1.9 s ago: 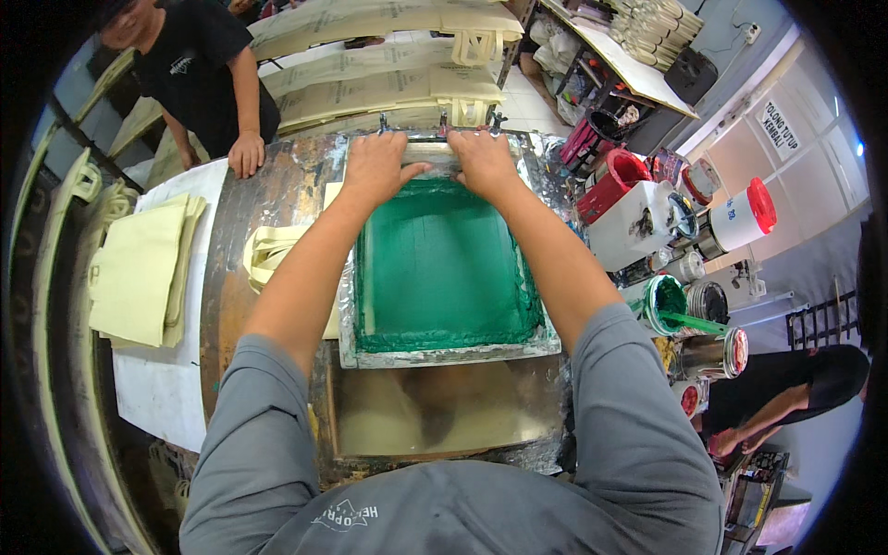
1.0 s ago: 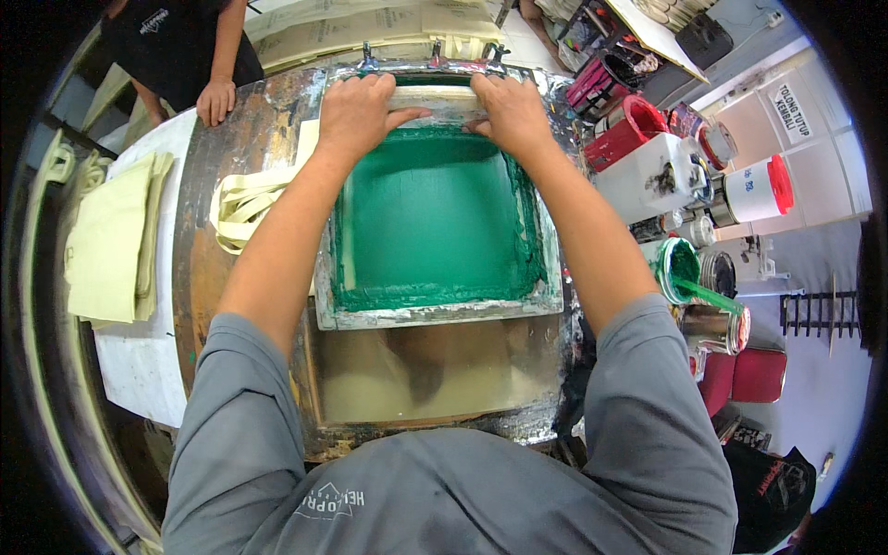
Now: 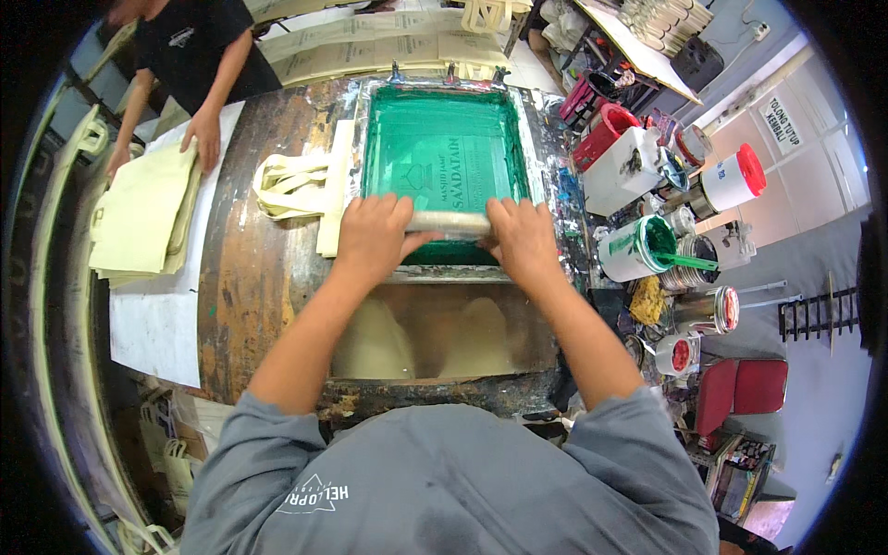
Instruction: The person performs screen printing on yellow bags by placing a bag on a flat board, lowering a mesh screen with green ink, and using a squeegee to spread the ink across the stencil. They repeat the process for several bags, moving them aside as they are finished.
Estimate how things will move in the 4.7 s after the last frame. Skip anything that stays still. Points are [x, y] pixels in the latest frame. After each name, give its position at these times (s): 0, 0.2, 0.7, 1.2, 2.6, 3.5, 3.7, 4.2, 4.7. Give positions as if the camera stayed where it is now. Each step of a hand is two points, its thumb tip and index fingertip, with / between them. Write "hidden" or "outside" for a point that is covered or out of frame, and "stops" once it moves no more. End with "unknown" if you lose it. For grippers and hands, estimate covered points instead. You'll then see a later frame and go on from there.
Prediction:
wooden squeegee: [448, 225] [439, 257] [449, 114] [446, 37] [449, 108] [442, 191] [437, 136] [438, 90] [441, 91]
screen printing frame with green ink: [443, 169] [443, 169] [444, 138] [436, 89] [446, 157] [442, 178] [440, 189] [443, 180] [443, 180]
yellow tote bag: [333, 185] [333, 185] [333, 185] [417, 171] [107, 57] hidden hidden hidden hidden
left hand: [435, 237]/[397, 222] [398, 284]/[357, 238] [350, 203]/[303, 171] [312, 188]/[293, 179] [343, 174]/[324, 155] [390, 296]/[337, 244] [389, 300]/[337, 246] [407, 154]/[376, 93] [435, 97]/[395, 90]
right hand: [495, 244]/[493, 216] [481, 277]/[495, 252] [495, 131]/[544, 112] [493, 34]/[544, 39] [477, 132]/[517, 101] [486, 209]/[496, 185] [476, 155]/[486, 132] [479, 104]/[478, 80] [474, 114]/[482, 87]

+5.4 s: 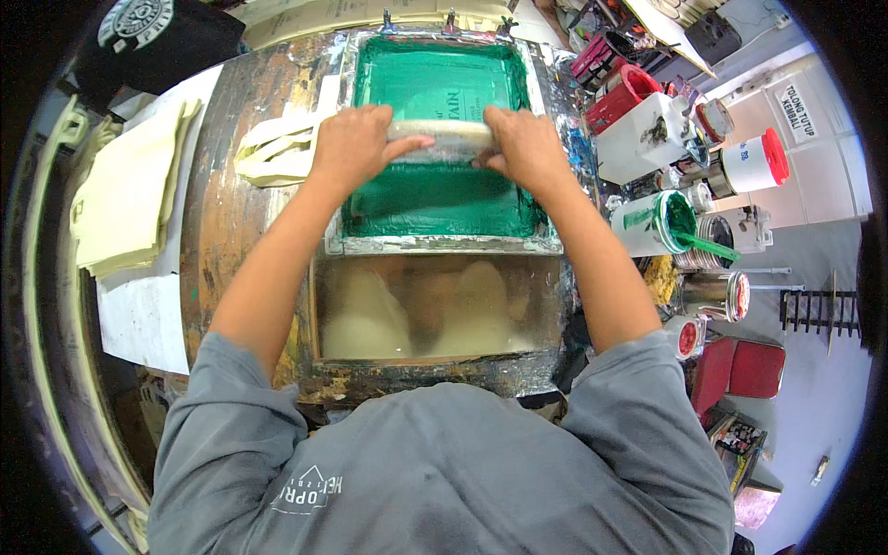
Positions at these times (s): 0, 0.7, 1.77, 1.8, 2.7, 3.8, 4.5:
wooden squeegee: [441, 136] [430, 218] outside outside outside [429, 131] [431, 40]
screen printing frame with green ink: [441, 139] [442, 124] [410, 11] [409, 9] [408, 18] [438, 140] [439, 134]
yellow tote bag: [308, 139] [308, 139] [250, 134] [230, 131] hidden hidden hidden
left hand: [426, 147]/[374, 134] [357, 265]/[319, 227] [130, 143]/[118, 146] [118, 148]/[101, 152] [369, 125]/[309, 101] [382, 274]/[321, 211] [427, 52]/[395, 7]
right hand: [485, 160]/[495, 128] [497, 236]/[488, 196] outside outside outside [483, 153]/[490, 129] [466, 59]/[472, 28]

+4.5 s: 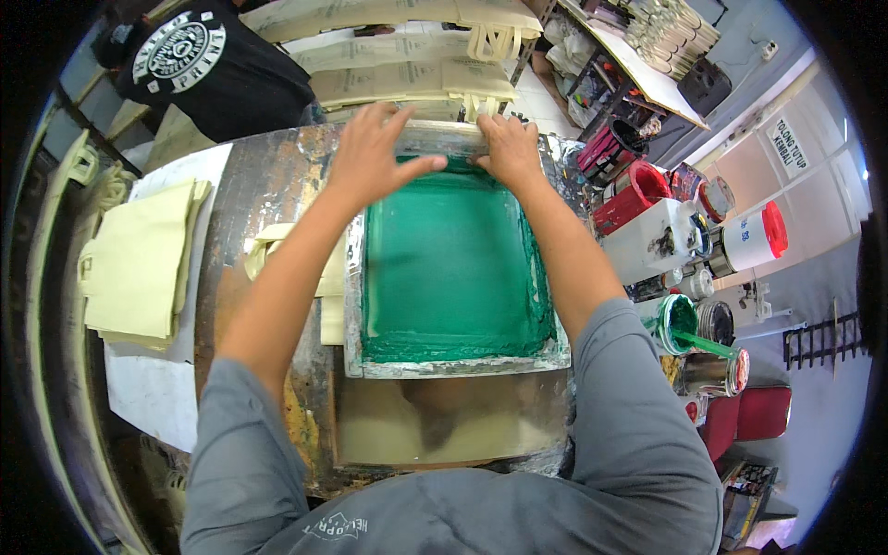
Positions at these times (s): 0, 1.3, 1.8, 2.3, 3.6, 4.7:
wooden squeegee: [441, 137] [455, 302] [451, 298] [456, 108] [451, 252] [443, 139]
screen printing frame with green ink: [452, 257] [452, 257] [449, 236] [431, 165] [458, 250] [456, 260]
yellow tote bag: [330, 277] [330, 277] [330, 277] [427, 253] [59, 155] hidden
left hand: [440, 164]/[407, 109] [451, 329]/[409, 298] [362, 342]/[308, 294] [308, 267]/[293, 264] [389, 351]/[342, 297] [411, 248]/[368, 172]
right hand: [475, 158]/[482, 124] [492, 315]/[502, 291] [493, 328]/[547, 280] [526, 130]/[588, 118] [501, 283]/[521, 240] [484, 163]/[486, 133]

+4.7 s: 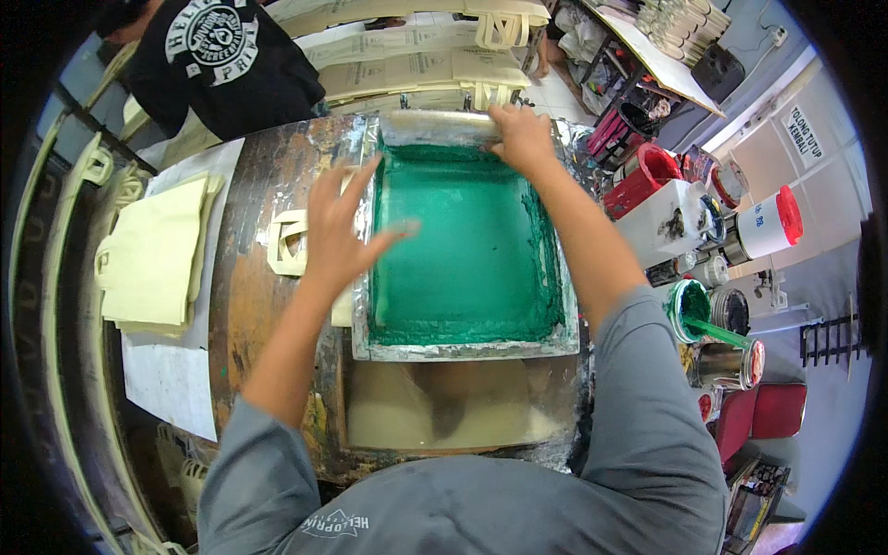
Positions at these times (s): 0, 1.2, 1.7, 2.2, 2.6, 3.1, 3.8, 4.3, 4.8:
wooden squeegee: [451, 126] [453, 313] [454, 186] [452, 56] [489, 46] [530, 35] [515, 41] [442, 59] [443, 77]
screen printing frame with green ink: [461, 243] [461, 243] [450, 203] [441, 129] [480, 109] [503, 109] [494, 112] [428, 127] [427, 125]
yellow tote bag: [330, 277] [330, 277] [330, 277] [443, 212] [296, 156] [222, 45] [222, 45] [222, 45] hidden
bunch of yellow tote bags: hidden hidden hidden hidden hidden [136, 273] [139, 255] [384, 240] [438, 232]
left hand: [417, 232]/[373, 159] [421, 360]/[371, 293] [352, 289]/[303, 244] [361, 248]/[341, 228] [176, 182]/[164, 179] [216, 254]/[199, 264] [180, 224]/[184, 224] [494, 257]/[494, 250] [472, 221]/[459, 193]
right hand: [493, 149]/[493, 119] [503, 328]/[501, 296] [523, 222]/[559, 168] [545, 72]/[583, 52] [572, 55]/[596, 36] [620, 53]/[631, 29] [604, 58]/[620, 31] [533, 81]/[580, 70] [526, 55]/[588, 88]

